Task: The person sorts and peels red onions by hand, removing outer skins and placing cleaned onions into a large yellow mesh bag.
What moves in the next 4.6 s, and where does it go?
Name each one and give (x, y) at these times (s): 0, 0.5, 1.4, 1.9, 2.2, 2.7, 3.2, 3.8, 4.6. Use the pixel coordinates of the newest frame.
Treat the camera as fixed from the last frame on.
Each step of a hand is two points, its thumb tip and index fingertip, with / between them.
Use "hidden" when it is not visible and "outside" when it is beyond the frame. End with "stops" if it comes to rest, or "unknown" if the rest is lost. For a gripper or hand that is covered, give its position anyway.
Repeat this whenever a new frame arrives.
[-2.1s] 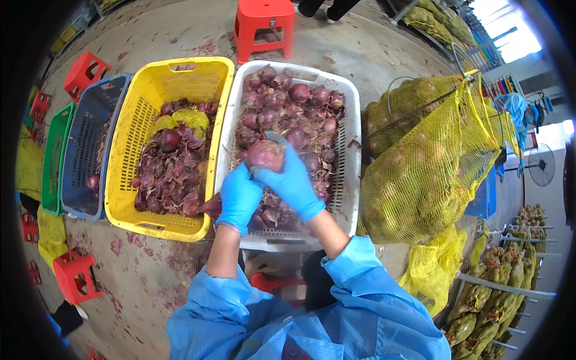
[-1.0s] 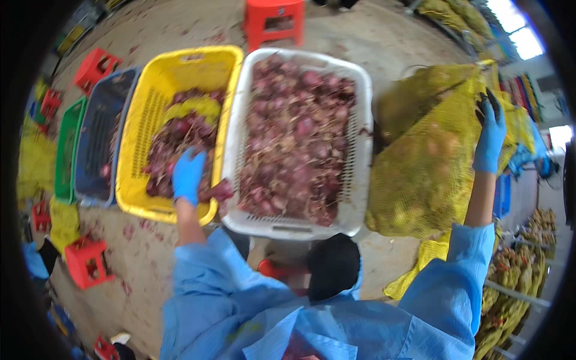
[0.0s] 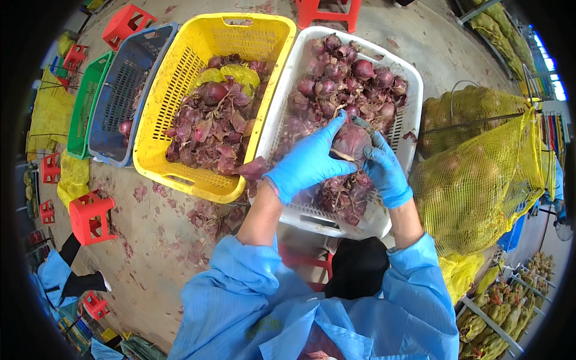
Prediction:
large red onion: (351, 142) (359, 129) (388, 134) (341, 139) (343, 141) (343, 135) (329, 121) (314, 119) (378, 142)
left hand: (347, 168)/(344, 119) (336, 133)/(343, 121) (237, 102)/(213, 81) (326, 129)/(333, 110) (303, 111)/(308, 101) (335, 121)/(345, 105) (339, 124)/(335, 99) (295, 99)/(318, 91) (349, 130)/(361, 117)
right hand: (369, 146)/(359, 121) (369, 136)/(363, 122) (408, 137)/(390, 122) (346, 153)/(362, 108) (347, 156)/(354, 113) (341, 157)/(371, 111) (365, 143)/(375, 123) (383, 138)/(392, 121) (376, 155)/(390, 122)

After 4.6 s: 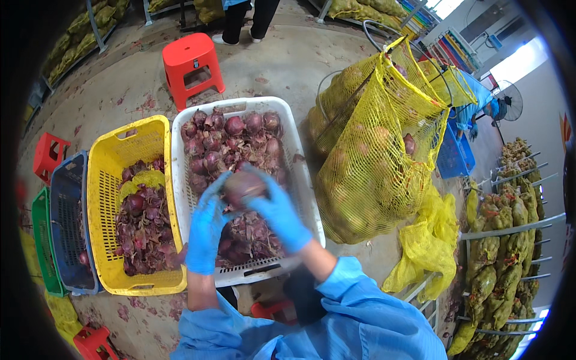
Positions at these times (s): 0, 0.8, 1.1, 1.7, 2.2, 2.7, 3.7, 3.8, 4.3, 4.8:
large glossy red onion: hidden hidden hidden hidden (212, 171) (207, 189) (218, 194) (217, 198) (209, 199) (194, 200)
left hand: (214, 195)/(226, 177) (168, 196)/(178, 182) (165, 193)/(178, 180) (162, 197)/(173, 182) (187, 207)/(180, 194) (194, 195)/(197, 182) (183, 191)/(199, 177) (198, 192)/(207, 180) (224, 200)/(197, 175) (182, 199)/(183, 172)
right hand: (245, 200)/(250, 166) (243, 151)/(241, 133) (206, 166)/(220, 153) (208, 140)/(222, 124) (219, 158)/(209, 164) (211, 201)/(208, 176) (220, 195)/(220, 166) (219, 199)/(216, 173) (232, 180)/(228, 169) (265, 154)/(268, 143)

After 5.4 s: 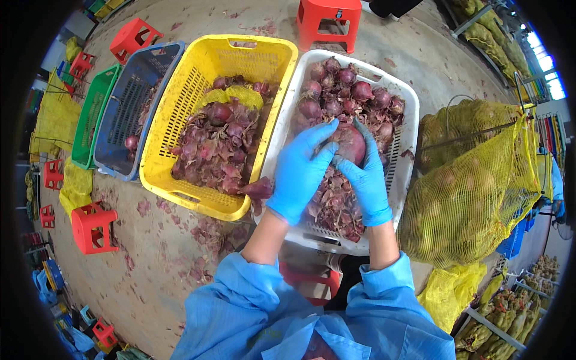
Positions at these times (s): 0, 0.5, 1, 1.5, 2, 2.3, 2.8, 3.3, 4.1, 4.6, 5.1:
large glossy red onion: (346, 146) (354, 141) (422, 155) (537, 185) (543, 146) (534, 135) hidden hidden hidden hidden hidden
purple-red onion: hidden hidden hidden hidden hidden hidden hidden hidden hidden (332, 151) (348, 160)
left hand: (331, 148)/(333, 123) (283, 130)/(290, 129) (320, 155)/(319, 133) (338, 166)/(338, 147) (345, 165)/(342, 146) (348, 168)/(346, 149) (334, 151)/(329, 133) (301, 131)/(295, 117) (311, 130)/(303, 112) (321, 151)/(313, 119) (352, 158)/(353, 145)
right hand: (335, 160)/(356, 123) (383, 145)/(352, 130) (448, 165)/(423, 131) (546, 191)/(544, 179) (552, 155)/(546, 143) (547, 142)/(541, 129) (542, 151)/(543, 145) (303, 161)/(304, 148) (294, 162)/(294, 147) (346, 137)/(327, 137) (375, 150)/(373, 137)

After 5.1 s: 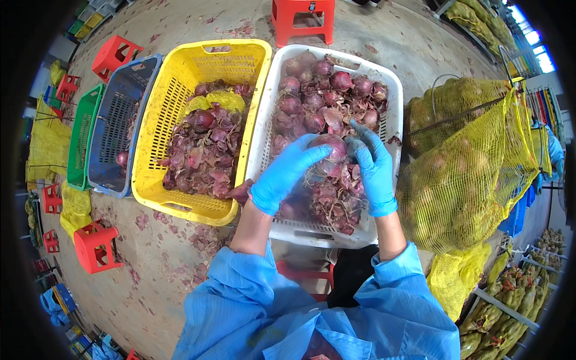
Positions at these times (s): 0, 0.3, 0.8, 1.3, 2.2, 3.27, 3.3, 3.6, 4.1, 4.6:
purple-red onion: (328, 154) (327, 150) (320, 143) (327, 144) (224, 125) hidden hidden hidden hidden hidden
handful of dry onion skins: hidden hidden hidden hidden hidden hidden hidden hidden (313, 184) (167, 155)
left hand: (329, 152)/(331, 137) (329, 149)/(334, 130) (324, 163)/(327, 115) (336, 170)/(329, 107) (202, 121)/(221, 113) (308, 141)/(296, 114) (300, 134)/(287, 108) (219, 111)/(195, 95) (221, 114)/(225, 99) (202, 112)/(202, 95)
right hand: (355, 140)/(352, 127) (351, 143)/(347, 131) (340, 150)/(335, 131) (332, 159)/(344, 119) (308, 178)/(317, 162) (334, 126)/(326, 121) (334, 121)/(325, 116) (295, 151)/(298, 143) (322, 177)/(319, 172) (277, 136)/(282, 134)

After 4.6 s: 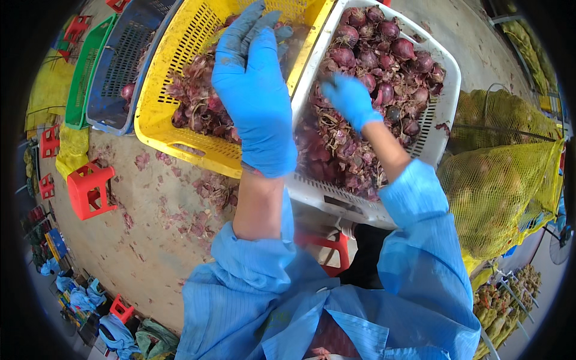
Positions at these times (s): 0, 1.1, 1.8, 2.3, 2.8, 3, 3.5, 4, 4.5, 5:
handful of dry onion skins: hidden (326, 79) (214, 86) (214, 86) (214, 86) hidden hidden hidden hidden hidden
large red onion with loose skin: hidden hidden hidden hidden (353, 136) (363, 118) (382, 98) (390, 111) stops
left hand: (263, 28)/(263, 8) (283, 35)/(293, 21) (302, 45)/(318, 35) (320, 48)/(335, 42) (351, 71)/(353, 61) (372, 99)/(373, 90) (362, 87)/(368, 72) (371, 82)/(382, 81) (372, 124)/(382, 90) (363, 85)/(370, 86)
right hand: (323, 86)/(327, 85) (327, 86)/(315, 76) (345, 161)/(347, 150) (349, 163)/(346, 143) (356, 136)/(359, 121) (392, 113)/(392, 85) (430, 120)/(438, 93) (406, 126)/(415, 86) (394, 125)/(405, 86) (386, 135)/(430, 94)

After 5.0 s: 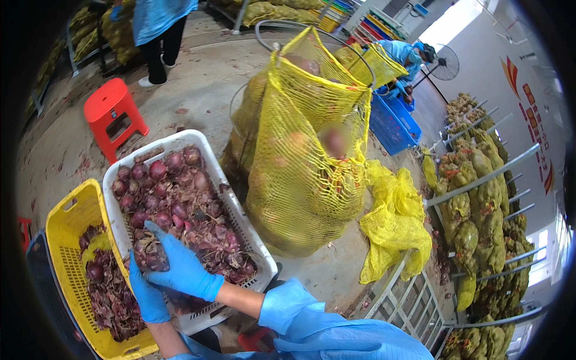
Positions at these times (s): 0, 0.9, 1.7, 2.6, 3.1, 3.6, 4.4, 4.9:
large red onion with loose skin: (151, 252) (151, 246) (155, 241) (161, 242) (158, 249) (159, 245) (164, 239) (181, 224)
left hand: (132, 253)/(139, 244) (137, 254)/(148, 243) (142, 252)/(147, 243) (145, 244)/(151, 234) (143, 249)/(151, 239) (142, 249)/(147, 247) (140, 255)/(143, 238) (100, 266)/(106, 280)
right hand: (151, 275)/(150, 221) (151, 263)/(162, 211) (150, 258)/(162, 217) (167, 238)/(170, 222) (161, 263)/(148, 229) (175, 236)/(165, 230) (179, 222)/(159, 225) (198, 215)/(177, 214)

